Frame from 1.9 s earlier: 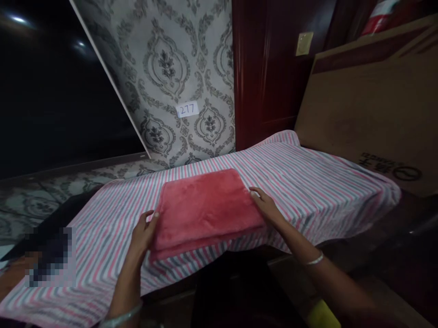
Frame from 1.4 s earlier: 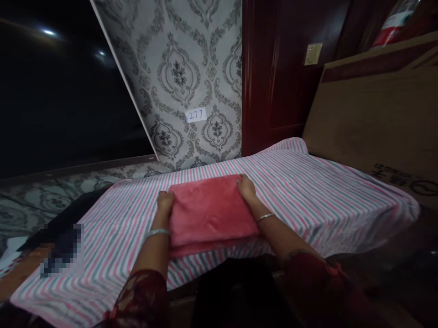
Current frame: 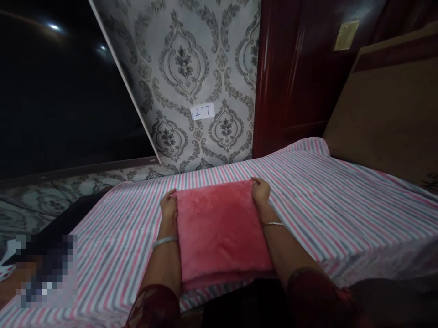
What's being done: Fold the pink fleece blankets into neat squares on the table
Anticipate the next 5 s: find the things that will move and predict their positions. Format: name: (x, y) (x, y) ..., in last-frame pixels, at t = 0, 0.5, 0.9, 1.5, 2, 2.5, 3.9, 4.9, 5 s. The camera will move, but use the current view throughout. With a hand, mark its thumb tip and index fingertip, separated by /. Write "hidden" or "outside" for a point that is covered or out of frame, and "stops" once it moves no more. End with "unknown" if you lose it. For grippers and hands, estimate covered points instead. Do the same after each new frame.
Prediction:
left hand: (175, 198)/(174, 191) (172, 199)/(169, 192) (173, 197)/(171, 192) (175, 217)/(172, 223) (173, 231)/(170, 240) (161, 263)/(165, 256) (173, 290)/(166, 258) (163, 278)/(160, 250) (163, 282)/(161, 253)
right hand: (255, 184)/(251, 179) (257, 183)/(255, 179) (255, 183)/(253, 180) (264, 215)/(263, 199) (271, 224)/(270, 207) (285, 251)/(278, 229) (286, 262)/(275, 239) (295, 248)/(283, 232) (298, 250)/(286, 234)

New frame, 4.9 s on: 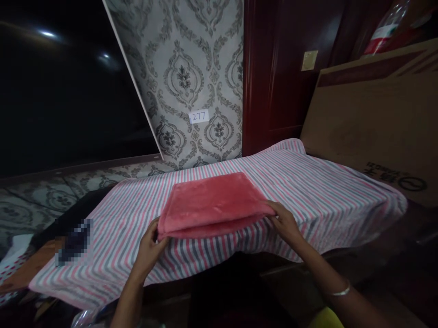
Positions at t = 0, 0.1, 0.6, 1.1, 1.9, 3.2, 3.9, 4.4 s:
pink fleece blanket: (214, 205) (214, 206) (217, 213) (214, 190) (217, 201) (214, 197) stops
left hand: (171, 233)/(168, 219) (172, 236)/(168, 221) (172, 241)/(170, 238) (167, 163)/(164, 166) unknown
right hand: (265, 213)/(259, 204) (267, 214)/(260, 205) (271, 227)/(261, 216) (248, 146)/(249, 147) (227, 156)/(227, 152) (230, 161)/(229, 163) (227, 165)/(226, 161) (231, 170)/(230, 166)

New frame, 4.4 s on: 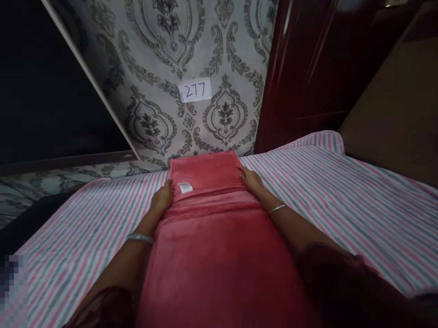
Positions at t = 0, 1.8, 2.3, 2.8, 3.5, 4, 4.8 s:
pink fleece blanket: (212, 219) (218, 237) outside (220, 297) (218, 241) (218, 243) (219, 253)
left hand: (173, 188)/(172, 181) (160, 222)/(160, 222) unknown
right hand: (240, 175)/(238, 167) (264, 212)/(270, 214) unknown

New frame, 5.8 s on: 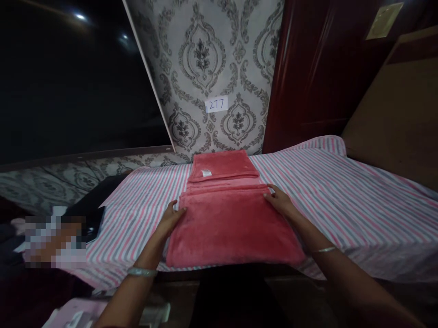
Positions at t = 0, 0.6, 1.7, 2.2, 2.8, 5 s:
left hand: (188, 206)/(179, 201) (189, 192)/(189, 190) (187, 191)/(186, 190) (210, 260)/(217, 232) (184, 258)/(201, 235) unknown
right hand: (264, 194)/(266, 185) (261, 186)/(260, 184) (263, 186)/(263, 184) (259, 257)/(249, 227) (283, 253)/(262, 231) (254, 167)/(255, 167)

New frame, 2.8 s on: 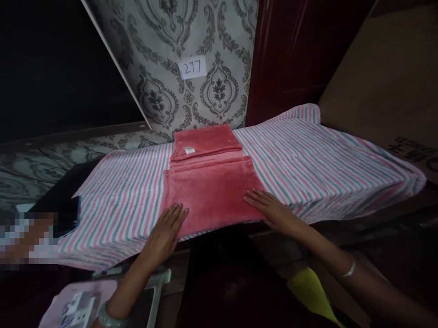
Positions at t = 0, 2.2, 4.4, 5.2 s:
right hand: (262, 213)/(244, 199) (236, 142)/(237, 141) (228, 134)/(231, 136) (230, 132)/(230, 135)

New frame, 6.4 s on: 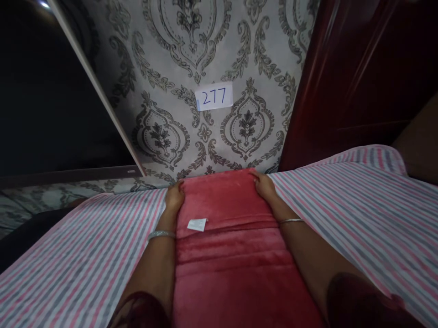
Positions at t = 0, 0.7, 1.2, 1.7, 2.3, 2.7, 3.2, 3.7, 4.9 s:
left hand: (180, 187)/(181, 178) (209, 195)/(205, 184) (200, 190)/(194, 182) (194, 190)/(193, 183) (238, 205)/(231, 189) (207, 184)/(211, 182) (200, 189)/(193, 182) (218, 195)/(220, 185) (200, 189)/(195, 182)
right hand: (256, 178)/(250, 171) (230, 190)/(230, 180) (239, 185)/(242, 176) (240, 183)/(242, 175) (233, 190)/(229, 181) (234, 190)/(229, 180) (240, 185)/(241, 177) (226, 193)/(222, 182) (245, 183)/(246, 175)

